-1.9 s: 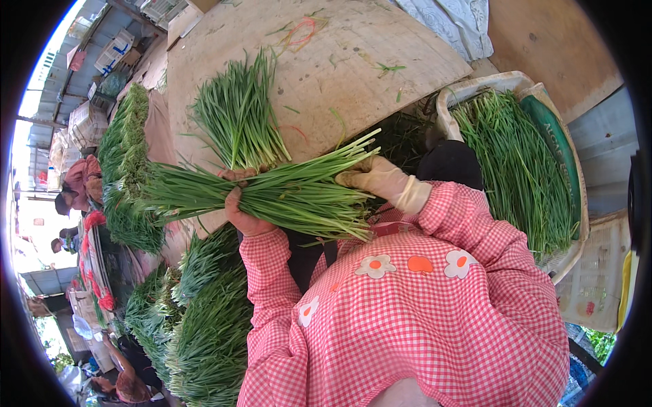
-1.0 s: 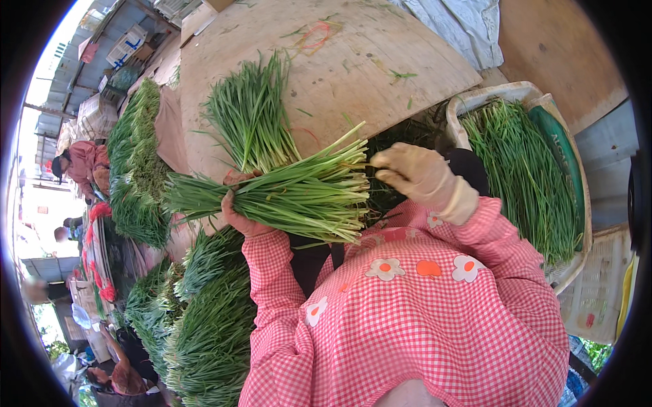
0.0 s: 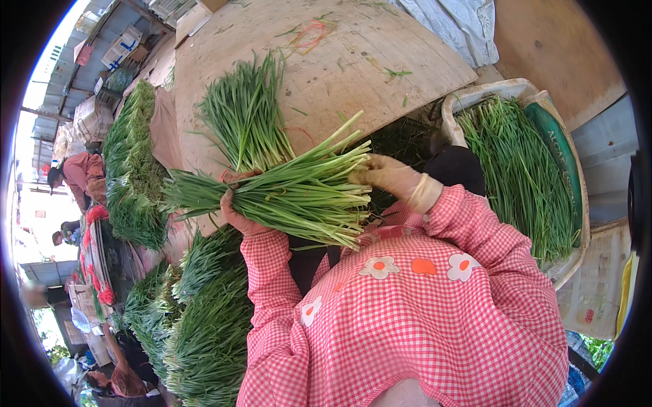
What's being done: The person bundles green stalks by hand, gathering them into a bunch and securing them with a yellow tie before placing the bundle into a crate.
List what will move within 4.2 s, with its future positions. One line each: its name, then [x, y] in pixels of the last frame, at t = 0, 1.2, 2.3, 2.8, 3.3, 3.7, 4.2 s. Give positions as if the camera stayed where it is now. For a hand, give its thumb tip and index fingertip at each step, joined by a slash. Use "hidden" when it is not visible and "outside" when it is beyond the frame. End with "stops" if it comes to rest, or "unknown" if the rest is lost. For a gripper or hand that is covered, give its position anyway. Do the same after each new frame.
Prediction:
bunch of green chives: [279, 195] [286, 194] [265, 179] [262, 172] [274, 181] [264, 186] [277, 184]
left hand: [228, 193]/[236, 178] [248, 181]/[255, 169] [227, 185]/[233, 171] [222, 185]/[227, 170] [233, 187]/[241, 175] [225, 191]/[233, 178] [242, 183]/[252, 171]
right hand: [351, 180]/[348, 172] [362, 138]/[361, 137] [356, 177]/[361, 173] [382, 213]/[378, 203] [340, 201]/[347, 220] [413, 169]/[408, 153] [349, 185]/[348, 169]

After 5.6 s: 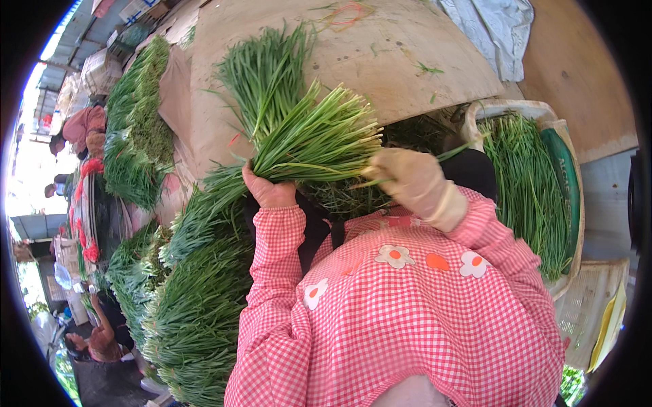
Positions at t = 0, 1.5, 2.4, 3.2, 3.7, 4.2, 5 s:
bunch of green chives: [290, 151] [301, 151] [301, 152] [293, 154] [305, 166] [302, 160] [320, 157]
left hand: [248, 158]/[260, 144] [257, 155]/[272, 143] [253, 153]/[269, 140] [247, 153]/[263, 139] [269, 151]/[283, 142] [258, 152]/[272, 140] [268, 152]/[286, 138]
right hand: [369, 172]/[380, 166] [423, 126]/[418, 123] [458, 113]/[447, 112] [372, 184]/[377, 172] [380, 141]/[378, 133] [473, 130]/[454, 147] [372, 122]/[371, 117]

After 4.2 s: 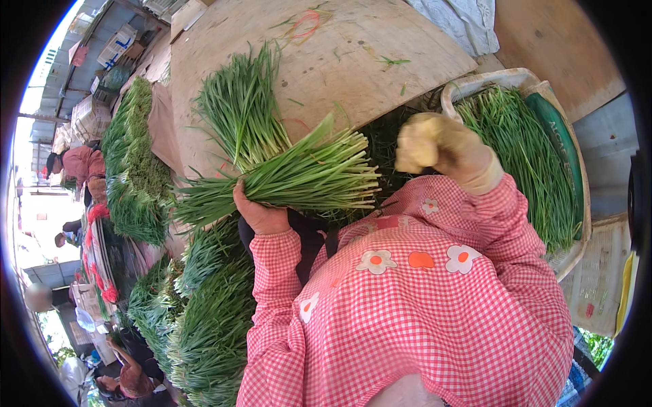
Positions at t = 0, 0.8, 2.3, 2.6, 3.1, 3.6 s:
bunch of green chives: [283, 180] [300, 173] [275, 164] [274, 167] [277, 169] [278, 175]
left hand: [240, 180]/[251, 166] [250, 178]/[265, 162] [234, 188]/[243, 172] [232, 190]/[242, 172] [237, 188]/[247, 171] [239, 189]/[250, 170]
right hand: [433, 118]/[417, 141] [338, 131]/[338, 126] [344, 189]/[347, 211] [443, 130]/[440, 157] [369, 158]/[355, 148] [337, 165]/[345, 158]

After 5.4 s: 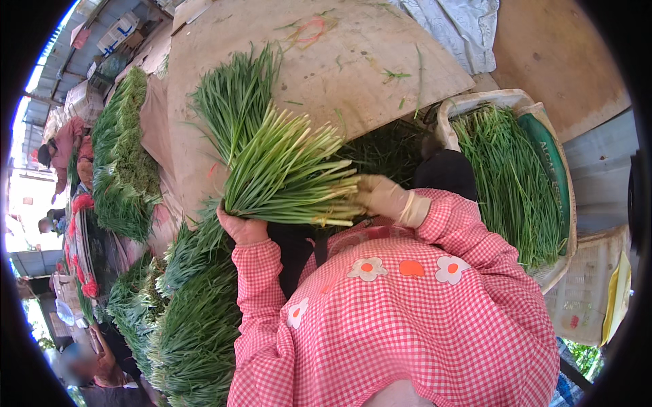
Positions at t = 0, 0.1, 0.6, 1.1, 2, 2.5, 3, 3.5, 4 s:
bunch of green chives: [270, 181] [273, 178] [269, 175] [263, 176] [265, 192] [260, 191] [247, 192] [259, 162] [258, 164]
left hand: [224, 196]/[234, 178] [228, 195]/[238, 178] [228, 193]/[234, 178] [223, 198]/[230, 180] [228, 194]/[243, 176] [222, 194]/[233, 179] [213, 184]/[221, 175] [211, 157]/[221, 150] [226, 152]/[234, 148]
right hand: [349, 193]/[342, 190] [361, 176]/[356, 170] [352, 194]/[342, 185] [388, 172]/[383, 171] [347, 152]/[336, 137] [408, 167]/[404, 155] [337, 225]/[330, 207] [387, 212]/[389, 209] [319, 165]/[310, 174]

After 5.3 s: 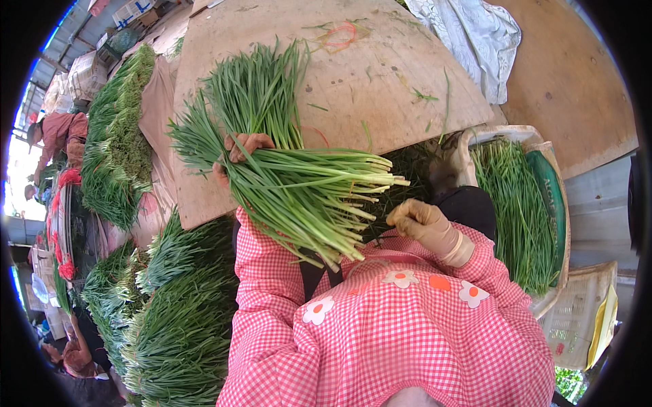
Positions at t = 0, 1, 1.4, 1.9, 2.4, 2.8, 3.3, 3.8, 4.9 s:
bunch of green chives: [280, 183] [282, 180] [292, 178] [306, 177] [296, 181] [292, 180] stops
left hand: [215, 165]/[228, 150] [220, 161]/[229, 150] [232, 158]/[241, 147] [250, 151]/[262, 140] [247, 153]/[260, 143] [238, 155]/[251, 144] [230, 159]/[244, 145] [226, 162]/[240, 146] [230, 162]/[246, 150]
right hand: [395, 222]/[389, 222] [408, 195]/[401, 208] [377, 184]/[366, 175] [404, 189]/[406, 189] [382, 188]/[375, 178] [384, 191]/[383, 191] [381, 206]/[374, 192] [391, 195]/[384, 189] [389, 197]/[385, 196]

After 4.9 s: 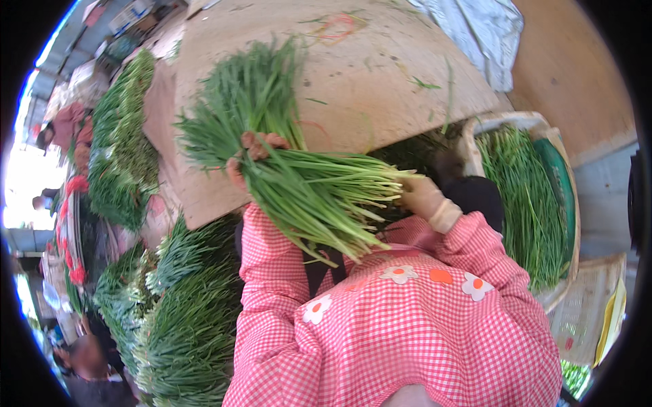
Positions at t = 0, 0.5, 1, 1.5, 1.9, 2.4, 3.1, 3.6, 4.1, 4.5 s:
bunch of green chives: [290, 178] [291, 139] [381, 134] [438, 131] [464, 125] [450, 128] [462, 121] [408, 129] [363, 121] [365, 122]
left hand: [230, 160]/[246, 147] [307, 143]/[314, 136] [371, 161]/[368, 125] [375, 193]/[378, 164] [343, 190]/[346, 179] [391, 202]/[395, 173] [367, 224]/[364, 218] [363, 175]/[390, 161] [379, 169]/[388, 162] [376, 170]/[378, 166]
right hand: [395, 189]/[390, 188] [381, 210]/[377, 146] [364, 199]/[361, 164] [448, 120]/[423, 95] [493, 105]/[458, 78] [468, 110]/[434, 87] [486, 102]/[453, 79] [415, 96]/[380, 97] [411, 118]/[410, 112] [385, 173]/[384, 153]

